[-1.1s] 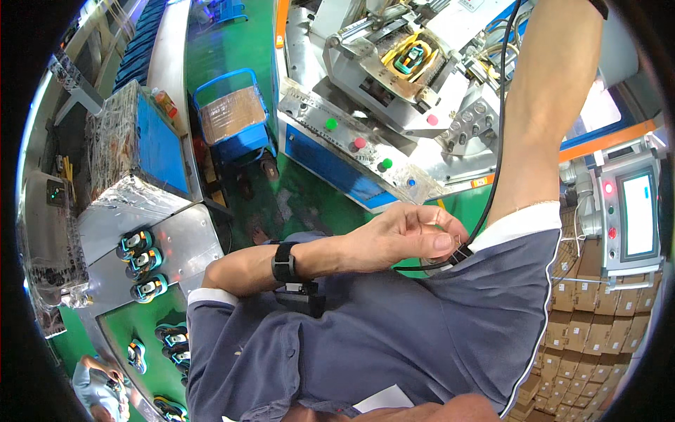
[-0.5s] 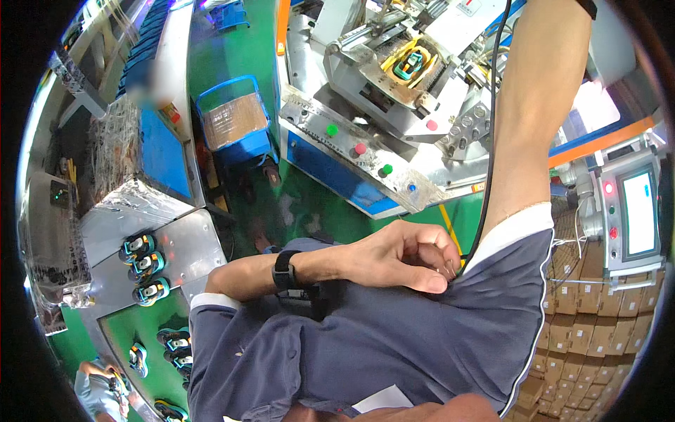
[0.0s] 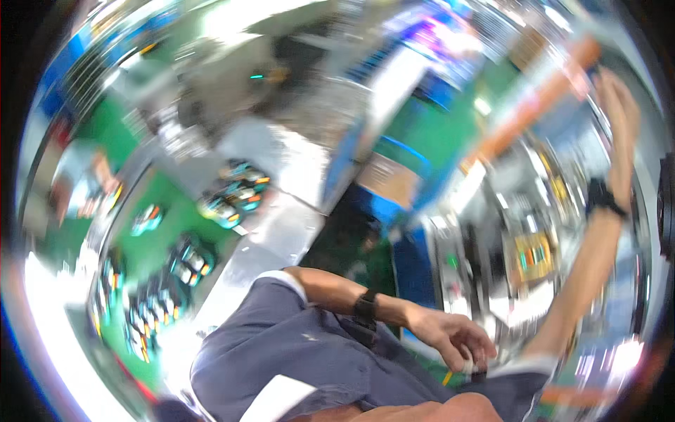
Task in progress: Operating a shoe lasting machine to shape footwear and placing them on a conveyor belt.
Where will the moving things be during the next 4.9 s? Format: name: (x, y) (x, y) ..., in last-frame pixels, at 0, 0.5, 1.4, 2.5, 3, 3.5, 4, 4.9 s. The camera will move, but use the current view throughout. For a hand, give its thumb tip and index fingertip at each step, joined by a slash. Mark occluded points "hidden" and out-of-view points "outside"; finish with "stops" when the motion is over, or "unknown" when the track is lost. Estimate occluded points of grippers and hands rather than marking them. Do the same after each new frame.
black and teal sneaker: (533, 256) (533, 256) (533, 256) (533, 256) (529, 248) (523, 235) (453, 173) (232, 254)
black and teal sneaker: hidden outside hidden (550, 275) (565, 272) (551, 240) (547, 216) hidden
left hand: (462, 367)/(489, 360) (309, 197)/(323, 185) (262, 199)/(273, 190) (524, 277)/(524, 268) (528, 259)/(524, 246) (519, 231)/(515, 233) (442, 184)/(438, 180) (236, 255)/(236, 258)
right hand: (607, 76)/(602, 75) outside (183, 11)/outside (524, 289)/(529, 290) (549, 295)/(552, 303) (546, 254)/(549, 264) (510, 236)/(516, 234) (424, 106)/(423, 101)

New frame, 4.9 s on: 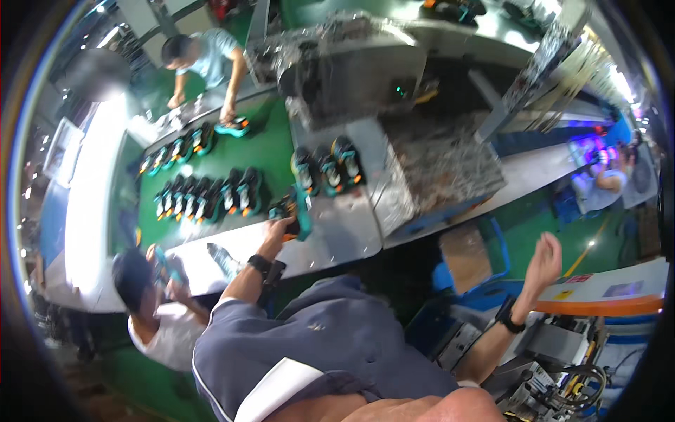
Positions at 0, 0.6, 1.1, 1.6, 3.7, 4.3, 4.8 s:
black and teal sneaker: (290, 214) (290, 185) (292, 172) (283, 187) stops
black and teal sneaker: hidden hidden hidden hidden (496, 315) (360, 274) (241, 196)
black and teal sneaker: (524, 16) (454, 13) (494, 91) (517, 302) (512, 417) (497, 421) hidden
left hand: (293, 217)/(293, 218) (301, 201)/(282, 193) (295, 190)/(286, 182) (489, 223)/(502, 281) (484, 323)/(484, 312) (346, 283)/(346, 277) (252, 209)/(252, 198)
right hand: (545, 240)/(548, 234) (466, 3)/outside (459, 7)/(464, 6) (573, 280)/(568, 277) (501, 408)/(500, 412) (458, 357)/(464, 354) (566, 284)/(566, 283)

